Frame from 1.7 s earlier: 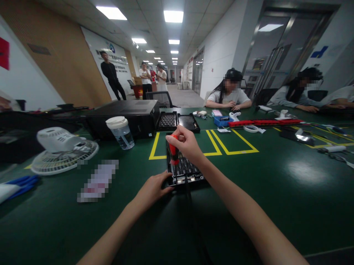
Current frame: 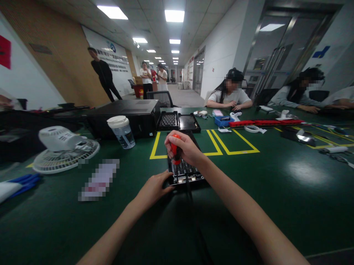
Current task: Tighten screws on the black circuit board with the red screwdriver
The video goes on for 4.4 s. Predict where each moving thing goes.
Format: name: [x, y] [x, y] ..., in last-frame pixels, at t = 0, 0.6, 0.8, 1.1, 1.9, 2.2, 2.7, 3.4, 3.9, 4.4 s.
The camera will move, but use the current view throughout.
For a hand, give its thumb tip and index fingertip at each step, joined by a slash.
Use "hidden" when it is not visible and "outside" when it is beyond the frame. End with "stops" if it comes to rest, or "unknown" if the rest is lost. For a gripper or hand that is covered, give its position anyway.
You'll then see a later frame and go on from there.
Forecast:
right hand: [170, 138]/[168, 143] [169, 139]/[166, 147] [168, 140]/[166, 146] [167, 139]/[166, 146] [168, 139]/[168, 145] [168, 138]/[168, 145] [170, 136]/[170, 142] [173, 134]/[178, 141] [175, 132]/[186, 140] [174, 132]/[187, 140]

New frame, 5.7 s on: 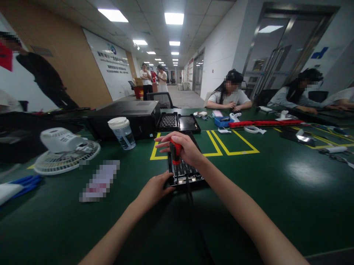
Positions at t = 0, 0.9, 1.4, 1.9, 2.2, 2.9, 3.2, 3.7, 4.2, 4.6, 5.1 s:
right hand: [173, 138]/[165, 142] [172, 140]/[170, 144] [178, 135]/[170, 142] [177, 136]/[170, 140] [176, 137]/[170, 139] [172, 142]/[175, 142] [170, 142]/[176, 142] [170, 141]/[177, 139] [170, 142]/[176, 142] [169, 142]/[180, 141] [169, 142]/[179, 141]

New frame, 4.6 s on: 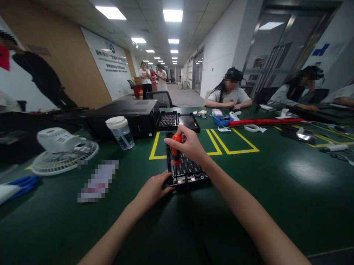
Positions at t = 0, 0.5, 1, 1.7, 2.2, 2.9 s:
right hand: [167, 142]/[178, 140] [167, 141]/[177, 140] [168, 139]/[176, 138] [165, 142]/[176, 138] [165, 143]/[171, 140] [175, 132]/[172, 144]

